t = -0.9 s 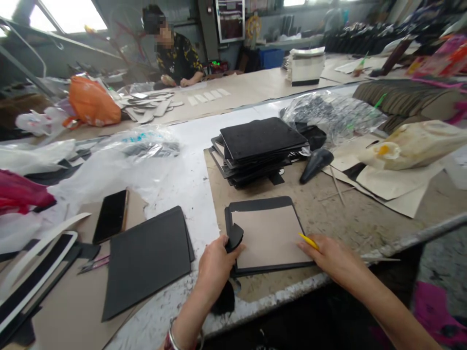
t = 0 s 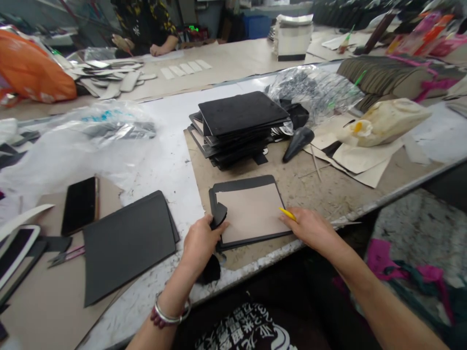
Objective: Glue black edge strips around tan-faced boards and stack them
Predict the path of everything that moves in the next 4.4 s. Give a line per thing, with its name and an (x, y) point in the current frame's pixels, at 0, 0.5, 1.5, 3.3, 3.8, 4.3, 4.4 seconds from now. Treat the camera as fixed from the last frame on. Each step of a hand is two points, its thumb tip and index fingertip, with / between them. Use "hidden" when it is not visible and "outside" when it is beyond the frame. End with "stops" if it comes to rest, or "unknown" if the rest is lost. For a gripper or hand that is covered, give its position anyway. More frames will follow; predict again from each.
yellow glue brush: (290, 215) (291, 215) (287, 215) hidden (270, 197) (289, 210) (288, 211)

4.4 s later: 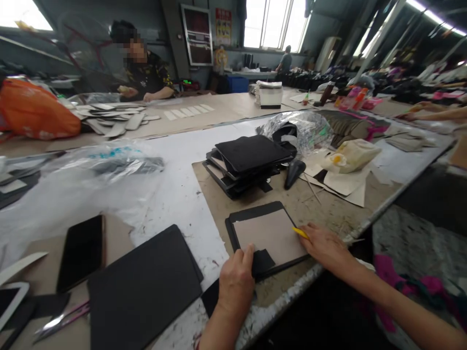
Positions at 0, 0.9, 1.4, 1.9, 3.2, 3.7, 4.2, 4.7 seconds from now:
tan-faced black board: (269, 238) (271, 247) (262, 255) (265, 258) (268, 246) (270, 248) (268, 242) (268, 242)
yellow glue brush: (303, 234) (343, 260) (321, 259) (338, 278) (300, 243) (308, 244) (313, 232) (310, 241)
bunch of black edge strips: (239, 278) (225, 281) (218, 299) (216, 302) (247, 289) (236, 294) (238, 285) (238, 287)
left hand: (235, 268)/(250, 245) (249, 270)/(246, 269) (241, 279)/(232, 266) (239, 280)/(229, 267) (255, 268)/(250, 273) (250, 264)/(243, 278) (247, 256)/(244, 262) (245, 257)/(245, 264)
right hand: (303, 235)/(300, 238) (314, 242)/(312, 241) (302, 266)/(301, 254) (308, 267)/(296, 255) (295, 250)/(298, 248) (296, 250)/(299, 244) (306, 232)/(310, 236) unknown

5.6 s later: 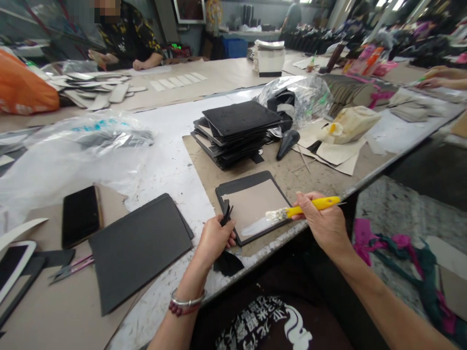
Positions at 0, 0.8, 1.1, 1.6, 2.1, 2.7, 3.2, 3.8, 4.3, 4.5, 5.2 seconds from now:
yellow glue brush: (303, 208) (318, 216) (290, 229) (276, 229) (301, 215) (325, 211) (355, 211) (314, 226) (316, 214) (320, 216) (277, 234)
bunch of black edge strips: (227, 241) (227, 242) (228, 242) (228, 241) (228, 241) (227, 242) (225, 238) (226, 241) (225, 241) (219, 242) (247, 284)
left hand: (233, 221)/(233, 224) (234, 221)/(232, 224) (234, 221)/(233, 224) (234, 222)/(233, 225) (235, 222)/(233, 226) (235, 221)/(233, 225) (233, 218)/(232, 223) (232, 218)/(232, 222) (234, 217)/(229, 222) (236, 217)/(227, 223) (274, 261)/(269, 275)
right hand: (296, 195)/(297, 205) (304, 210)/(303, 219) (280, 215)/(277, 227) (278, 213)/(274, 225) (297, 201)/(294, 212) (316, 201)/(314, 212) (342, 194)/(334, 206) (304, 220)/(293, 220) (304, 209)/(315, 218) (303, 210)/(314, 223) (255, 249)/(266, 245)

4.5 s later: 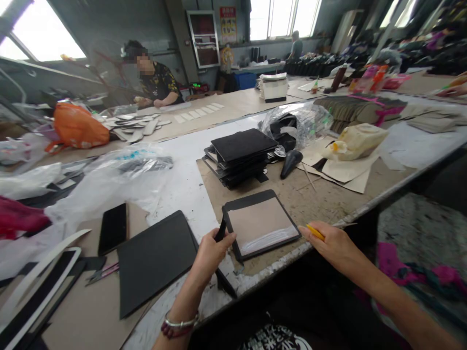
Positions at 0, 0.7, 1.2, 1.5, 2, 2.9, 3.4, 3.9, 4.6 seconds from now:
yellow glue brush: (318, 234) (272, 250) (275, 251) (291, 246) (311, 249) (303, 226) stops
black edge strip: hidden hidden hidden (251, 261) (263, 249) (266, 237) stops
bunch of black edge strips: (221, 257) (242, 298) (238, 285) (221, 310) (219, 287) (229, 254) (228, 265) (229, 262) (229, 260)
left hand: (237, 233)/(229, 239) (267, 277)/(265, 291) (258, 270)/(262, 271) (244, 275)/(245, 281) (239, 256)/(232, 266) (244, 242)/(238, 249) stops
right hand: (301, 228)/(313, 242) (250, 263)/(262, 261) (257, 252)/(266, 264) (269, 239)/(274, 245) (287, 237)/(296, 241) (290, 226)/(296, 229) stops

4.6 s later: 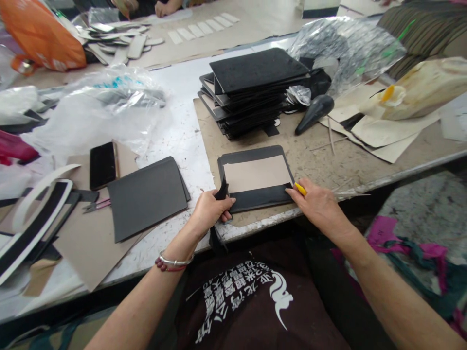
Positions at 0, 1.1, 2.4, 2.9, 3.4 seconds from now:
tan-faced black board: (257, 177) (257, 177) (258, 177) (250, 181) (253, 141)
yellow glue brush: (302, 191) (299, 190) (320, 213) (305, 200) (330, 153)
black edge strip: (261, 196) (261, 198) (264, 195) (255, 202) (258, 173)
bunch of black edge strips: (218, 212) (219, 209) (211, 217) (203, 216) (181, 160)
left hand: (234, 199)/(231, 202) (235, 200)/(230, 202) (230, 197)/(221, 198) (221, 192)/(221, 196) (203, 149)/(209, 159)
right hand: (289, 189)/(294, 191) (289, 190)/(294, 192) (293, 184)/(305, 194) (277, 189)/(285, 198) (296, 139)/(302, 160)

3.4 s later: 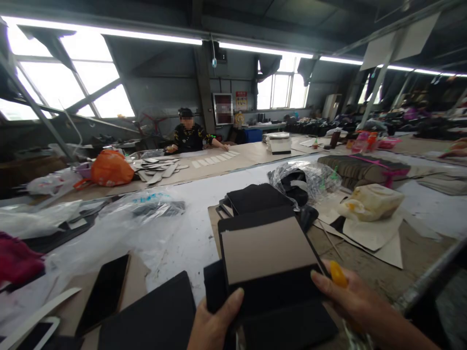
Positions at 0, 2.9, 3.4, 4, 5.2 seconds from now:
tan-faced black board: (269, 258) (254, 195) stops
yellow glue brush: (341, 285) (384, 198) (394, 208) (369, 240) (279, 305)
black edge strip: (276, 289) (261, 203) stops
bunch of black edge strips: (217, 297) hidden hidden outside outside
right hand: (310, 271)/(321, 287) (376, 197)/(375, 198) (397, 199)/(394, 200) (384, 231)/(383, 234) (271, 300)/(278, 298)

